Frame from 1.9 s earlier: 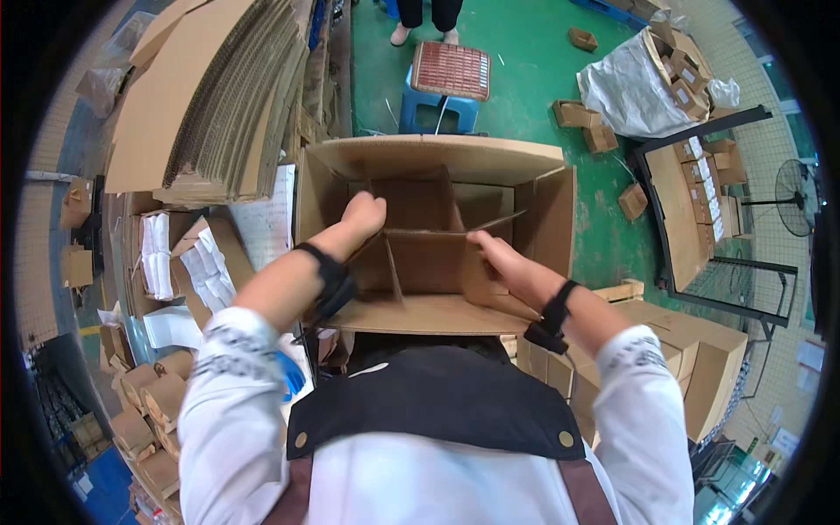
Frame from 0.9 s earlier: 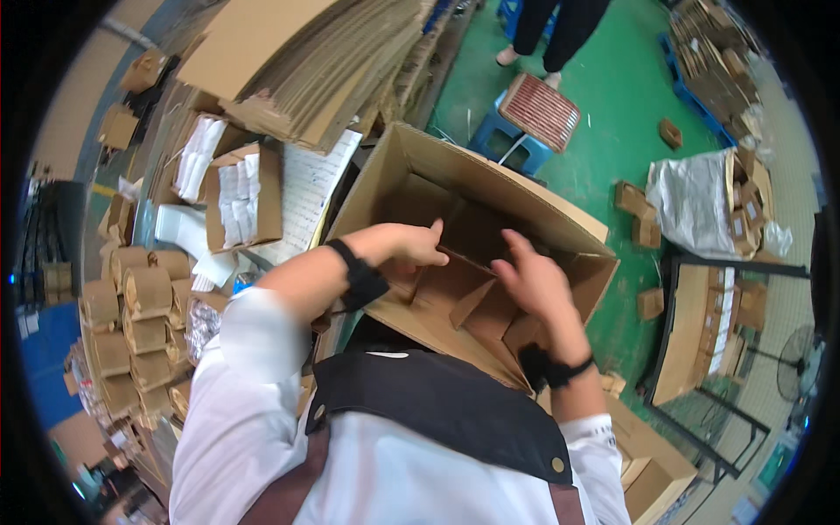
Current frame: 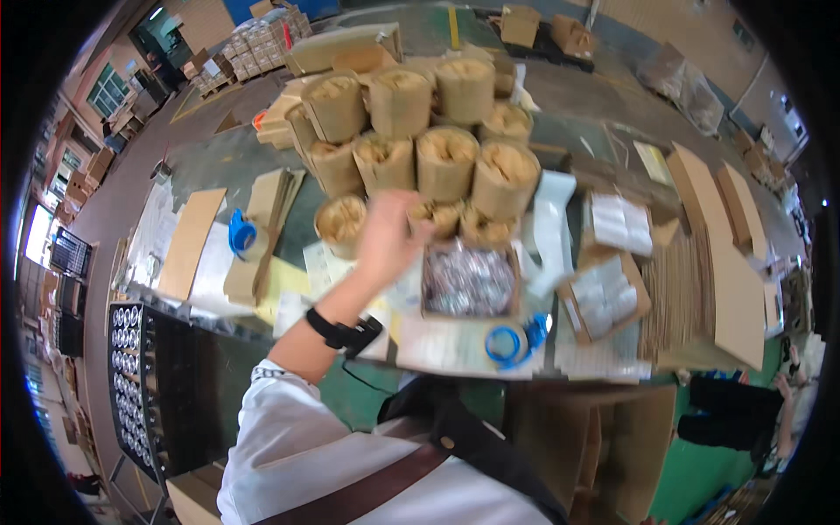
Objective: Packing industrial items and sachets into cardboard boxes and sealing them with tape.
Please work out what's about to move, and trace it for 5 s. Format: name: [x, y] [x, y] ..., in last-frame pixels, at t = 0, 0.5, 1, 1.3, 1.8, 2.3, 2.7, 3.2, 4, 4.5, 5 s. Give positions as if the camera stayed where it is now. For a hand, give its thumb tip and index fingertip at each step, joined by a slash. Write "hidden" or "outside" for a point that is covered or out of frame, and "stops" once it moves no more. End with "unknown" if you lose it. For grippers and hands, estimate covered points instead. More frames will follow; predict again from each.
cardboard grid divider: [593, 453] [593, 453] [593, 453] [593, 453] [593, 453] [586, 446] [587, 452] [587, 452] [587, 452] [563, 475] [556, 462]
brown paper-wrapped cylinder: [400, 101] [406, 111] [487, 181] [645, 453] [612, 409] stops
brown paper-wrapped cylinder: [335, 105] [339, 112] [325, 116] [337, 107] [606, 415] [579, 413] [575, 412] stops
brown paper-wrapped cylinder: [505, 179] [505, 179] [505, 179] [505, 179] [505, 179] [505, 179] [505, 179] [477, 173] [615, 455] [602, 452] [602, 452]
brown paper-wrapped cylinder: [446, 161] [446, 161] [446, 161] [446, 161] [446, 161] [446, 161] [446, 161] [419, 155] [580, 228] [593, 464] [566, 458]
left hand: [422, 224]/[419, 201] [357, 113]/[354, 110] [336, 128]/[330, 118] [329, 111]/[323, 98] [590, 446]/[601, 426] [562, 445]/[564, 433] [428, 198]/[419, 171] [441, 175]/[421, 161] [564, 233]/[541, 185] [566, 471]/[579, 461] [538, 462]/[540, 458]
right hand: outside/[659, 522] [375, 114]/[393, 102] [517, 206]/[519, 186] [647, 477]/[649, 465] [605, 429]/[615, 418] [565, 449]/[572, 428] [704, 431]/[688, 404] [449, 192]/[458, 180] [597, 465]/[603, 461] [522, 494]/[522, 474] [512, 491]/[513, 483]

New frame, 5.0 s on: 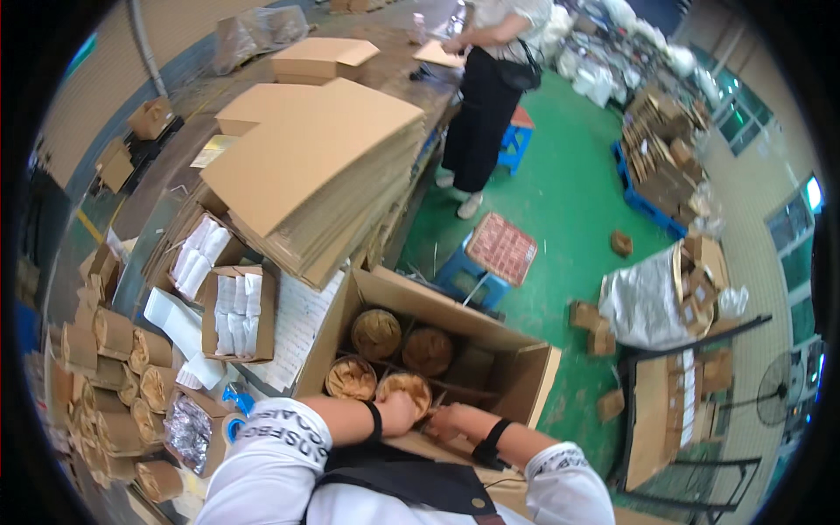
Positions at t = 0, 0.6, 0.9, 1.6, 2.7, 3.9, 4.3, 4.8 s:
cardboard grid divider: [433, 382] hidden hidden hidden [415, 376] stops
brown paper-wrapped cylinder: [117, 440] [117, 440] [117, 440] [215, 436] [476, 363] stops
brown paper-wrapped cylinder: [159, 480] [159, 480] [163, 482] [189, 508] [462, 407] [452, 419] stops
left hand: [396, 422]/[398, 414] [163, 477]/[148, 477] [180, 477]/[168, 478] [199, 508]/[187, 508] [462, 435]/[471, 425] [309, 363]/[291, 338] [338, 355]/[331, 350] [300, 365]/[303, 371]
right hand: [436, 442]/[434, 433] [319, 465]/[301, 444] [138, 473]/[130, 461] [228, 465]/[224, 430] [545, 404]/[551, 391] [420, 396]/[425, 360] [529, 391]/[556, 368] [513, 337]/[511, 312]

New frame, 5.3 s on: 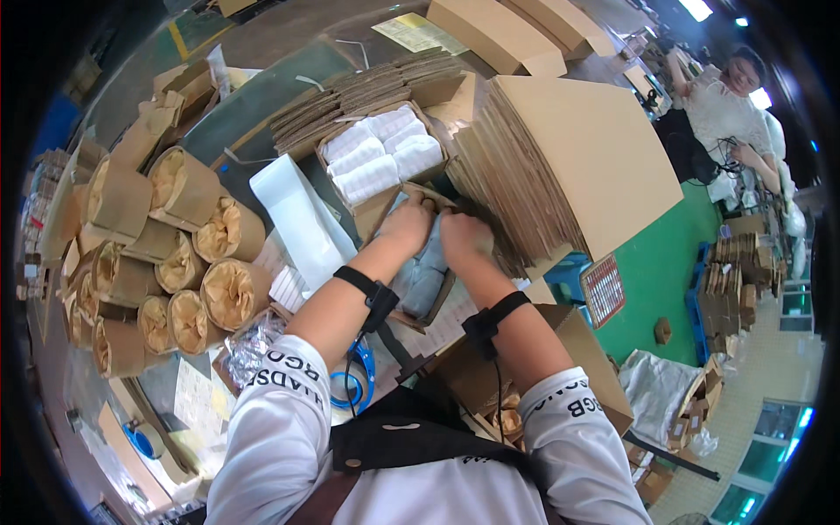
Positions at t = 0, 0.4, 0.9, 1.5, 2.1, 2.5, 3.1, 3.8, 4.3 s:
white sachet: [439, 265] [422, 274] [403, 285] [416, 279] [518, 345] [528, 347] stops
white sachet: [428, 238] [420, 235] [412, 231] [412, 220] [484, 376] [538, 400] [546, 387] [553, 374] [553, 374]
white sachet: [441, 302] [441, 302] [441, 302] [441, 302] [441, 302] [441, 302] [429, 299] [430, 300] [567, 418]
white sachet: [413, 290] [413, 290] [413, 290] [413, 290] [413, 290] [413, 290] [413, 290] [395, 281] [471, 375]
left hand: [426, 217]/[423, 211] [425, 224]/[423, 204] [430, 251]/[421, 226] [427, 239]/[412, 208] [490, 346]/[496, 358] [557, 388]/[554, 396] [405, 265]/[400, 244] [391, 302]/[392, 270] [476, 351]/[474, 348]
right hand: [449, 227]/[449, 226] [437, 232]/[440, 225] [414, 301]/[419, 288] [418, 304]/[431, 275] [518, 346]/[516, 346] [537, 395]/[527, 383] [433, 306]/[437, 275] [436, 323]/[440, 291] [574, 406]/[564, 410]

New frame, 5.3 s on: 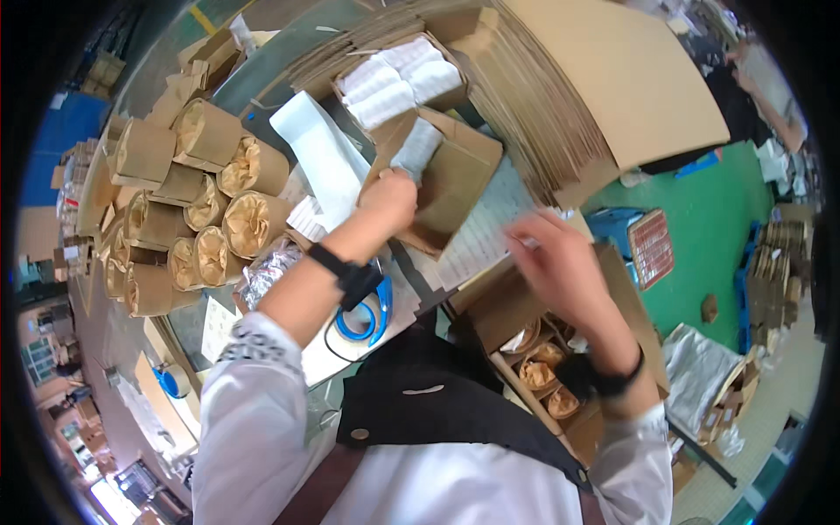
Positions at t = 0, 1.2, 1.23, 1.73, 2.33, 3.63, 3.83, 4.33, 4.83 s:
white sachet: [398, 181] [598, 384] [584, 386] [569, 384] [550, 381] stops
white sachet: [417, 147] [475, 231] [493, 255] [592, 398] [568, 403] hidden hidden hidden hidden
long white label strip: [324, 157] [324, 157] [324, 157] [324, 157] [324, 157] [324, 157] [345, 157] [359, 85] [456, 275]
left hand: [410, 201]/[399, 190] [483, 223]/[479, 206] [493, 244]/[492, 227] [593, 374]/[585, 385] [454, 249]/[443, 223] [301, 356]/[309, 338] [323, 349]/[332, 333] [316, 311]/[344, 304] [429, 335]/[452, 306]
right hand: [508, 246]/[509, 236] [602, 383]/[595, 357] [585, 383]/[581, 364] [588, 388]/[579, 370] [573, 388]/[586, 385] [342, 210]/[347, 175] [350, 207]/[372, 149] [359, 136]/[366, 114] [511, 309]/[504, 282]

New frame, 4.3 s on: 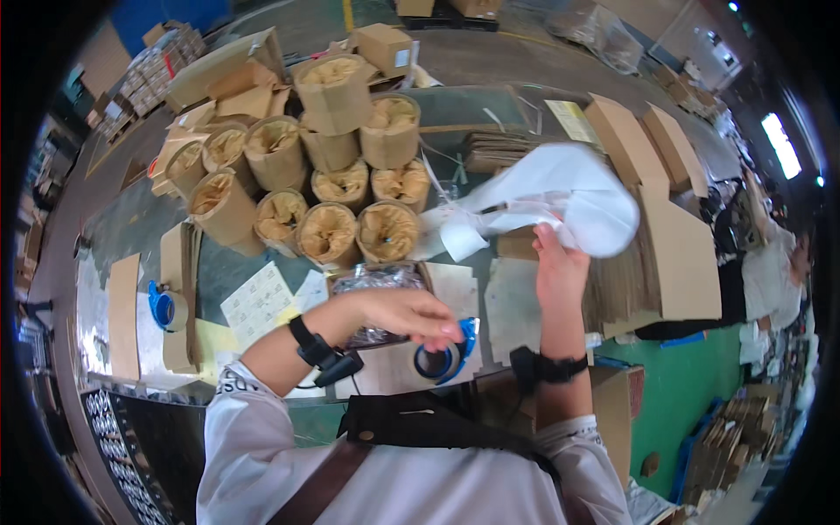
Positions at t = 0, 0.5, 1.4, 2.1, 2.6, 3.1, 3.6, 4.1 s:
long white label strip: [558, 201] [565, 344] [556, 369] [547, 377] [571, 395] [562, 378] [570, 397] [558, 401]
left hand: [450, 335]/[457, 340] [537, 379]/[548, 366] [548, 378]/[551, 319] [559, 332]/[565, 348] [563, 353]/[568, 381] [568, 350]/[560, 351] [566, 409]/[574, 378] [554, 384]/[550, 393]
right hand: [537, 231]/[544, 218] [572, 381]/[570, 363] [572, 377]/[578, 363] [589, 367]/[592, 354] [586, 411]/[593, 394] [592, 422]/[594, 416] [581, 421]/[593, 398] [571, 433]/[576, 425]

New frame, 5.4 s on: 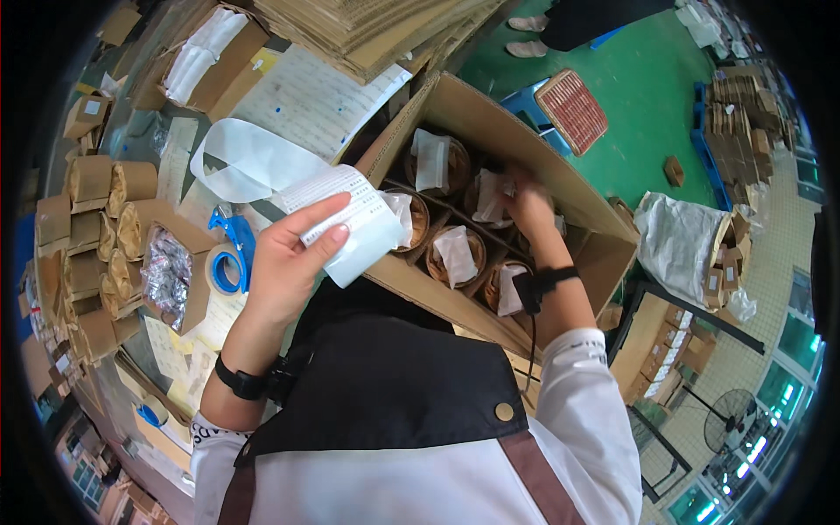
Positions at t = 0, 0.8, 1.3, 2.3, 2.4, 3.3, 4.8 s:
long white label strip: [339, 218] [313, 205] [366, 237] [376, 242] [376, 246] [327, 183] [134, 160]
left hand: [339, 224]/[345, 197] [290, 199]/[323, 186] [381, 273]/[382, 218] [391, 279]/[396, 227] [383, 264]/[394, 230] [291, 164]/[314, 151] [188, 315]/[179, 304]
right hand: [503, 194]/[512, 172] [472, 256]/[470, 252] [418, 262]/[410, 199] [426, 270]/[426, 213] [422, 269]/[424, 220] [525, 297]/[532, 257] [170, 255]/[176, 240]

